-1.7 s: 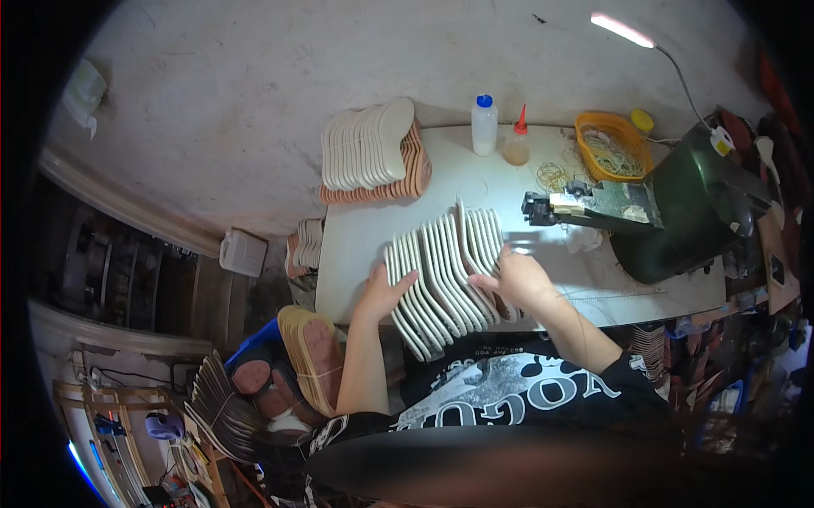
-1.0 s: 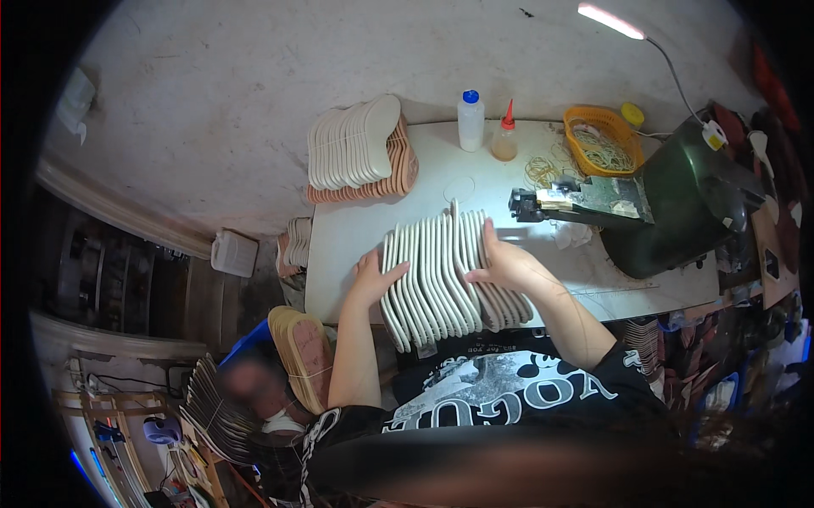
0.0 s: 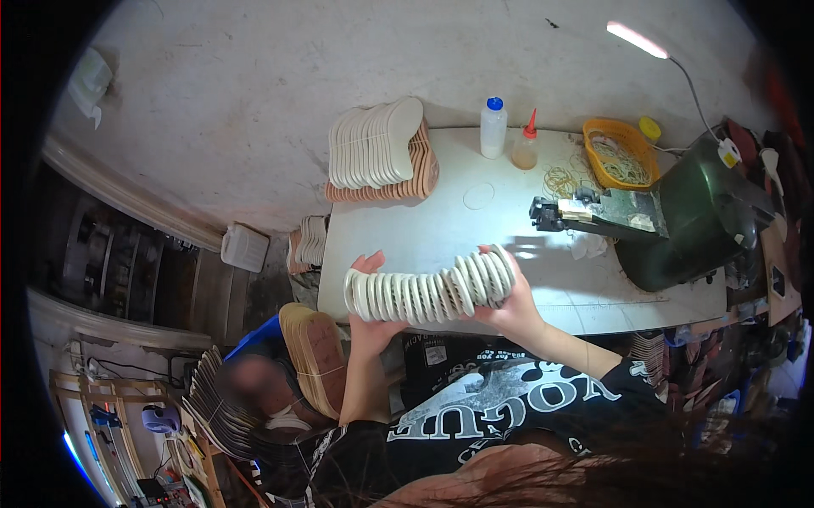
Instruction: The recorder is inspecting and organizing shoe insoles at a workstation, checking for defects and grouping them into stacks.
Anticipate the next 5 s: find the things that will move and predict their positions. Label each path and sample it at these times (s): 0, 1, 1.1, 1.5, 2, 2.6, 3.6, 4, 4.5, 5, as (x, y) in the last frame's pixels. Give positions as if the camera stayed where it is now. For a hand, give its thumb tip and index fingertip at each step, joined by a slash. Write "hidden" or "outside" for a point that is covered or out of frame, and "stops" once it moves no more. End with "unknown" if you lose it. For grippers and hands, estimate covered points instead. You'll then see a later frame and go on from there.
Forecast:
stack of white insoles: (430, 292) (461, 292) (474, 301) (486, 319) (488, 313) (481, 308) (488, 322) stops
pale rubber band: hidden hidden hidden hidden hidden hidden hidden (603, 305) (571, 323) (544, 280)
left hand: (422, 319)/(366, 254) (457, 285)/(430, 242) (473, 295)/(455, 246) (485, 297)/(479, 262) (463, 272)/(457, 262) (396, 279)/(411, 269) (482, 295)/(467, 273) (483, 290)/(461, 277) (483, 276)/(467, 276) (500, 266)/(499, 254)
right hand: (461, 319)/(484, 248) (476, 311)/(480, 340) (488, 334)/(498, 356) (534, 284)/(533, 265) (543, 275)/(528, 261) (541, 280)/(527, 266) (525, 325)/(522, 274) (594, 304)/(604, 305) (581, 299)/(579, 304) (546, 271)/(534, 272)

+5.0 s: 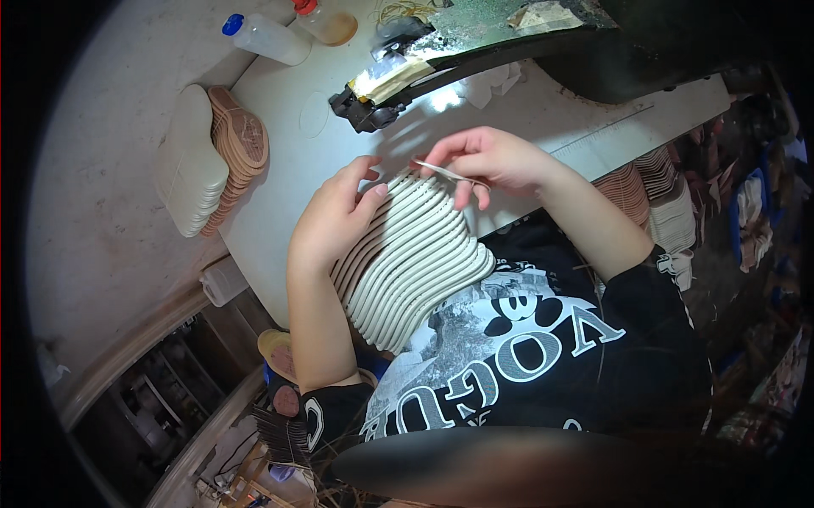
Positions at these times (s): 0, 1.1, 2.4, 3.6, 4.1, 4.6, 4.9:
stack of white insoles: (410, 260) (404, 261) (272, 274) (303, 254) (315, 267) (282, 293) (289, 250)
pale rubber band: (448, 174) (411, 218) (323, 298) (313, 272) (339, 285) (311, 301) (331, 280)
left hand: (383, 188)/(378, 167) (359, 193)/(357, 210) (259, 281)/(250, 228) (280, 266)/(278, 230) (276, 255)/(288, 208) unknown
right hand: (441, 163)/(428, 169) (452, 245)/(426, 172) (333, 311)/(283, 246) (326, 286)/(317, 215) (343, 334)/(325, 222) (338, 336)/(331, 211) (350, 322)/(327, 203)

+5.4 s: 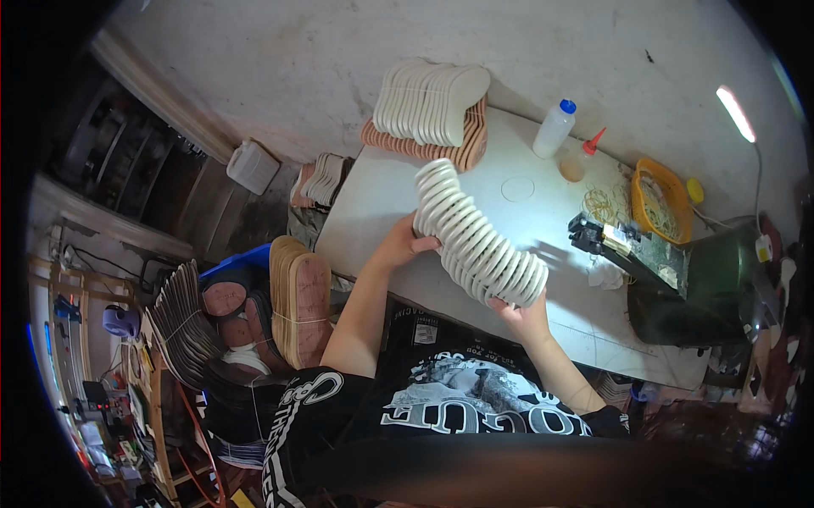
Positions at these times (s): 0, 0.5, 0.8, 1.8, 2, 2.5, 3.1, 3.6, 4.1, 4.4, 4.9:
stack of white insoles: (473, 244) (492, 229) (499, 216) (424, 105) stops
stack of dark insoles: (242, 425) (242, 425) (242, 425) (242, 425) (242, 425) (242, 425) (242, 425) (249, 409) (251, 407) (244, 415) (296, 365)
pale rubber band: hidden hidden (255, 417) (255, 417) (255, 417) (255, 417) (255, 417) (271, 403) (268, 405) (249, 415) (326, 364)
left hand: (442, 244)/(440, 208) (447, 192)/(459, 182) (444, 196)/(447, 182) (359, 113)/(351, 118) (322, 222)/(317, 203) (272, 318)/(267, 311) (216, 383)/(215, 386) (273, 436)/(275, 428) (262, 441)/(268, 403) (271, 426)/(271, 402) (289, 371)/(306, 338)
right hand: (489, 304)/(511, 266) (491, 289)/(514, 254) (498, 267)/(513, 241) (489, 157)/(498, 145) (465, 275)/(465, 236) (386, 354)/(368, 334) (370, 366)/(358, 354) (307, 397)/(284, 364) (310, 403)/(290, 367) (299, 410)/(267, 383) (381, 338)/(370, 299)

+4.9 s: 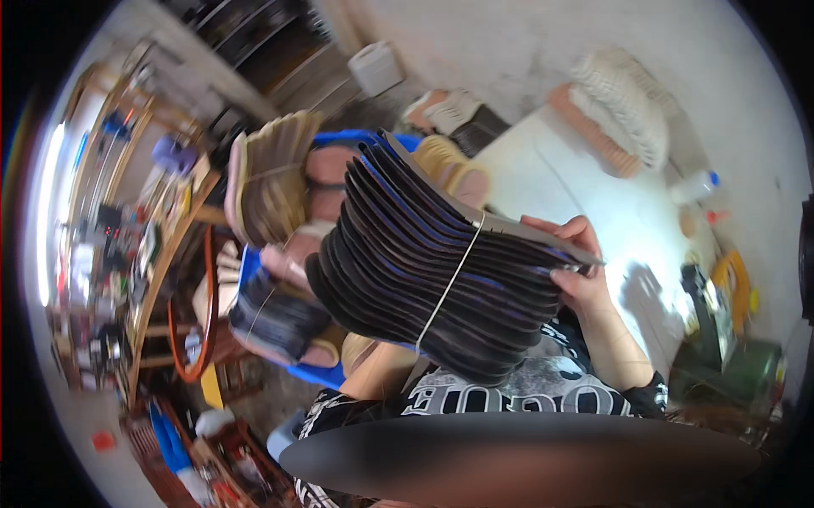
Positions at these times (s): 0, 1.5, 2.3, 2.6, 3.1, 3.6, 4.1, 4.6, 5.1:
stack of dark insoles: (439, 267) (599, 224) (624, 243) (633, 255) (630, 238) stops
pink insole with dark edging: hidden hidden hidden hidden hidden (610, 269) (627, 278) (655, 295) (678, 299)
pale rubber band: (452, 279) (614, 254) (578, 311) hidden hidden hidden hidden hidden hidden
left hand: (379, 271)/(411, 247) (564, 202)/(547, 183) (615, 296)/(619, 278) (621, 295)/(623, 275) (601, 289)/(631, 246) (607, 291)/(630, 248) (604, 293)/(627, 250) (642, 246)/(645, 239) (692, 278)/(694, 267)
right hand: (553, 277)/(555, 238) (559, 250)/(571, 245) (580, 332)/(580, 334) (595, 362)/(595, 364) (610, 278)/(606, 274) (612, 280)/(605, 274) (629, 297)/(629, 289) (652, 339)/(653, 325) (684, 318)/(667, 316)

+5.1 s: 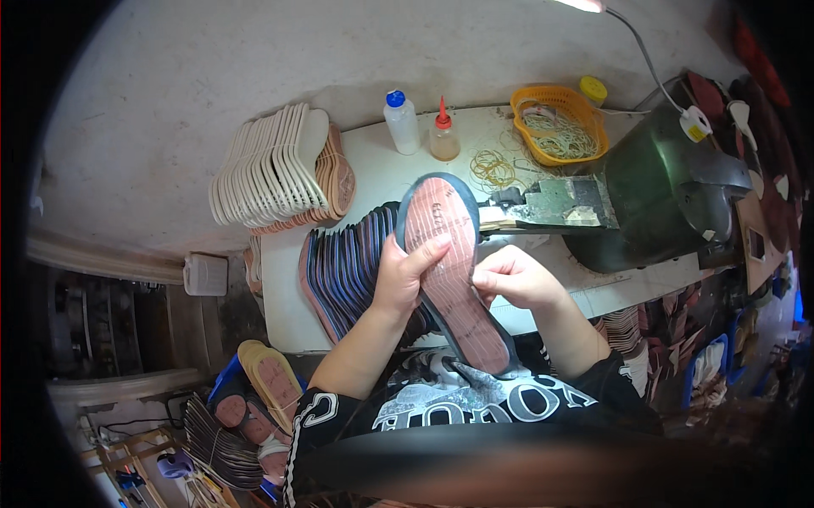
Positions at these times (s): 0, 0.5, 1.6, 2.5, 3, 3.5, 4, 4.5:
pink insole with dark edging: (454, 273) (470, 247) (457, 203) (457, 213) (449, 218) (441, 229) (436, 237) (434, 235)
left hand: (444, 241)/(445, 217) (443, 194)/(440, 187) (444, 139)/(421, 126) (489, 216)/(468, 205) (486, 210)/(467, 212) (482, 211)/(460, 216) stops
right hand: (478, 281)/(466, 294) (489, 236)/(483, 254) (481, 246)/(456, 253) (496, 224)/(470, 232) (495, 214)/(470, 230) (499, 209)/(472, 220) (497, 211)/(472, 221) (487, 223)/(470, 228)

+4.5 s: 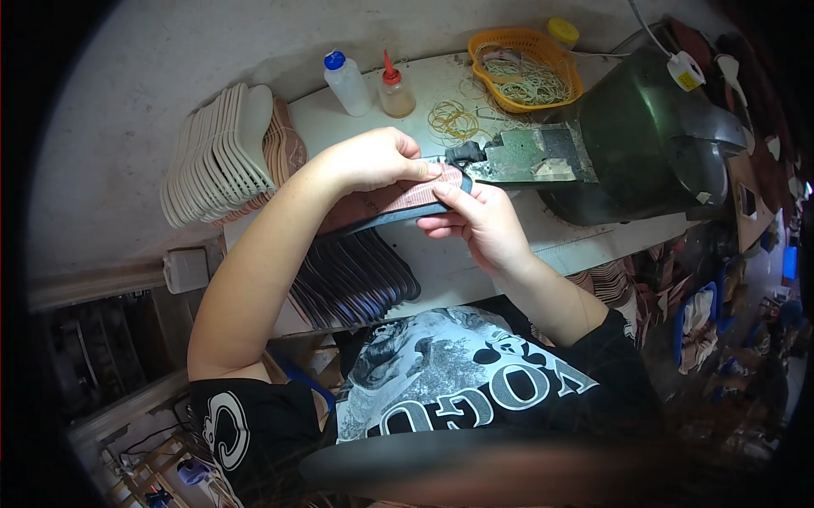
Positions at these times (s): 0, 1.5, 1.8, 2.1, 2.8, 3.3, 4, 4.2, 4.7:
pink insole with dark edging: (388, 203) (413, 259) (398, 257) (434, 253) (432, 194) (425, 178) (398, 161) (369, 203) (371, 210)
left hand: (439, 173)/(414, 184) (435, 173)/(422, 194) (432, 163)/(419, 182) (441, 158)/(418, 192) (427, 130)/(413, 149) (432, 169)/(402, 136) (341, 166)/(370, 156) (339, 258)/(350, 263) (376, 259)/(390, 257)
right hand: (444, 185)/(426, 191) (449, 172)/(434, 184) (444, 166)/(430, 181) (445, 167)/(432, 180) (454, 200)/(439, 199) (428, 234)/(417, 234) (436, 200)/(417, 201) (412, 244)/(392, 246) (417, 275)/(405, 248)

